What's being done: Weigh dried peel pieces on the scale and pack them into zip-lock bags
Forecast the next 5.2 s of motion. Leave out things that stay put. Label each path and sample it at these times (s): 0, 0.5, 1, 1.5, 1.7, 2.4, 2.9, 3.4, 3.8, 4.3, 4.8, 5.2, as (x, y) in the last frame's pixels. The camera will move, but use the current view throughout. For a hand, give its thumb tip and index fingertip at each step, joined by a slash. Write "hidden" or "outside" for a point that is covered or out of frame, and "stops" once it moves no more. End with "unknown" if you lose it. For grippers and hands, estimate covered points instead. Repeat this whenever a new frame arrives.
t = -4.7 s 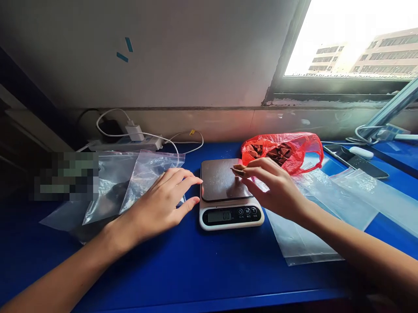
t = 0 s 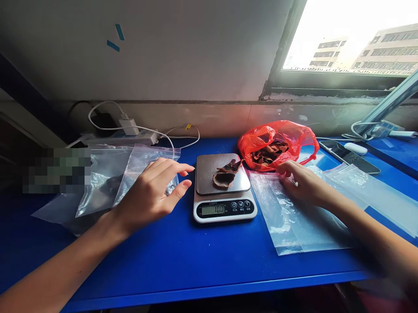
clear zip-lock bag: (307, 216) (306, 216) (299, 242) (229, 279) (230, 284) (221, 282) (238, 287) (198, 276) (182, 252) (167, 226) (167, 222) (177, 233)
left hand: (186, 180)/(192, 174) (188, 183)/(195, 176) (195, 193)/(206, 188) (213, 220)/(232, 200) (217, 228)/(230, 223) (207, 214)/(213, 228) (213, 251)/(214, 246) (195, 210)/(186, 222) (195, 200)/(199, 175) (215, 246)/(209, 180) (212, 271)/(232, 208) (203, 303)/(233, 211)
right hand: (283, 178)/(278, 176) (283, 178)/(280, 178) (269, 184)/(268, 187) (238, 215)/(239, 223) (234, 213)/(240, 217) (245, 237)/(248, 257) (236, 227)/(218, 235) (231, 220)/(227, 225) (233, 223)/(234, 231) (196, 273)/(190, 258) (208, 256)/(190, 248) (210, 294)/(205, 278)

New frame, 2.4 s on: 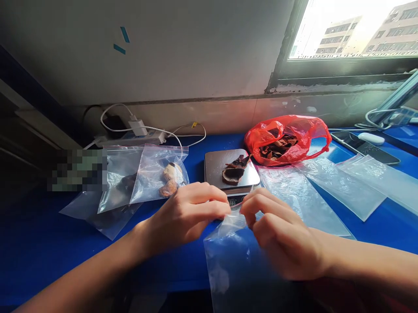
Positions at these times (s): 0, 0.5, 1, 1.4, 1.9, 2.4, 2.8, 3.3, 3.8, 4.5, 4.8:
curved dried peel with pale rim: (232, 176) (232, 176) (232, 176) (232, 176) (232, 176) (232, 176) (232, 176) (232, 176) (234, 176) (212, 212) hidden
clear zip-lock bag: (240, 268) (256, 273) (218, 262) (203, 238) (185, 217) (182, 214) (192, 225) (196, 202) (198, 202) (204, 207) (205, 205)
left hand: (219, 207)/(226, 220) (227, 241)/(228, 237) (208, 203)/(200, 215) (207, 193)/(211, 169) (229, 237)/(221, 174) (226, 261)/(244, 201) (219, 290)/(246, 203) (209, 226)/(218, 170) (210, 223)/(222, 177) (224, 244)/(222, 168) (224, 240)/(222, 168)
right hand: (258, 228)/(263, 246) (248, 219)/(231, 226) (242, 213)/(239, 218) (245, 215)/(247, 223) (214, 262)/(207, 248) (222, 247)/(204, 239) (226, 282)/(220, 268) (244, 170)/(242, 169) (242, 176)/(233, 172) (227, 204)/(225, 191) (254, 156)/(245, 152)

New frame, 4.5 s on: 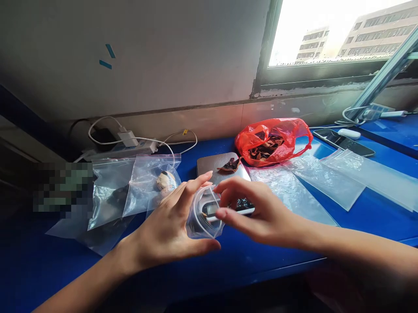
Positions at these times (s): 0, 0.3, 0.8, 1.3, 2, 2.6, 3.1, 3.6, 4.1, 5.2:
curved dried peel with pale rim: (204, 217) hidden hidden hidden (206, 231) (223, 234) (239, 259) (240, 263) (198, 210) hidden
dark pointed dried peel: (229, 166) (229, 166) (221, 175) (209, 190) (209, 213) (220, 217) (232, 242) (232, 247) (195, 200) hidden
clear zip-lock bag: (195, 213) (195, 211) (190, 203) (189, 199) (198, 225) (212, 230) (229, 265) (229, 270) (189, 199) (157, 175)
left hand: (219, 248)/(212, 173) (219, 244)/(211, 173) (215, 226)/(195, 162) (214, 219)/(190, 160) (196, 183)/(186, 165) (196, 185)/(192, 192) (215, 216)/(214, 224) (208, 215)/(214, 224) (157, 176)/(153, 174) (176, 182)/(175, 169)
right hand: (218, 208)/(216, 195) (244, 159)/(235, 156) (239, 174)/(229, 174) (232, 190)/(217, 182) (228, 192)/(232, 194) (235, 186)/(230, 180) (225, 215)/(225, 219) (225, 213)/(229, 219) (261, 156)/(256, 161) (276, 146)/(276, 157)

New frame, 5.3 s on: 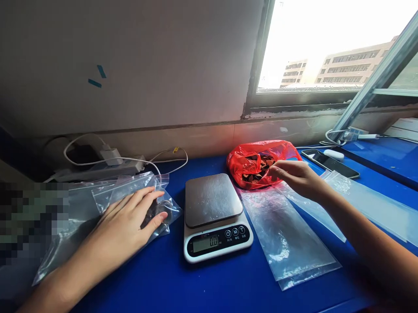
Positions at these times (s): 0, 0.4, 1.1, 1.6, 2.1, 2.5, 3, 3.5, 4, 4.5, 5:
clear zip-lock bag: (140, 202) (140, 213) stops
left hand: (163, 210)/(163, 195) (174, 208)/(176, 203) (221, 250)/(222, 254) (223, 253)/(222, 257) (224, 253)/(222, 258) (224, 250)/(220, 255) (216, 265)/(218, 274) (214, 268)/(215, 281) (212, 267)/(209, 272) (207, 282)/(201, 300) (204, 280)/(198, 299)
right hand: (270, 171)/(270, 181) (258, 184)/(257, 189) (226, 244)/(230, 255) (226, 245)/(229, 257) (224, 245)/(228, 258) (223, 245)/(228, 257) (226, 254)/(228, 264) (229, 252)/(233, 264) (241, 211)/(243, 218) (262, 168)/(261, 166) (267, 160)/(263, 161)

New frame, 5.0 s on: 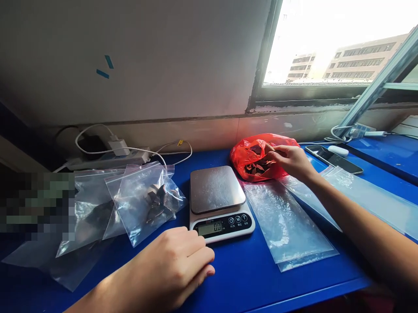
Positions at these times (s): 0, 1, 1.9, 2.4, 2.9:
large lobed tan dried peel: hidden (227, 189) (213, 188) stops
left hand: (208, 258)/(201, 275) (205, 261)/(203, 272) (208, 267)/(204, 270) (209, 265)/(204, 270) (208, 272)/(202, 275)
right hand: (269, 153)/(265, 155) (239, 187)/(231, 180) (228, 210)/(216, 203) (272, 163)/(269, 165) (278, 156)/(276, 160)

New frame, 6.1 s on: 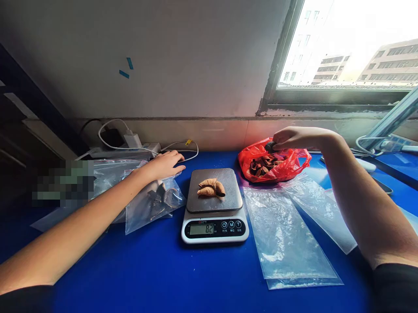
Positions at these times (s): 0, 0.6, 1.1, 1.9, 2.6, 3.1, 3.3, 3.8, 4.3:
small rounded dried peel: (270, 147) (225, 178) (222, 180) stops
clear zip-lock bag: (287, 235) (287, 235) (287, 235) (292, 236) (257, 279) (258, 306) (245, 295) (250, 302) (201, 282)
left hand: (184, 166)/(183, 161) (185, 167)/(184, 161) (185, 167)/(185, 161) (186, 168)/(186, 162) (225, 255)/(242, 263) (220, 267)/(228, 280) (212, 255)/(213, 270) (220, 301)/(209, 300) (196, 222)/(202, 201)
right hand: (271, 147)/(278, 154) (230, 183)/(223, 180) (263, 155)/(263, 155) (249, 184)/(248, 186) (251, 252)/(250, 271) (248, 277)/(257, 295) (253, 283)/(258, 305) (247, 269)/(244, 289) (239, 225)/(236, 231)

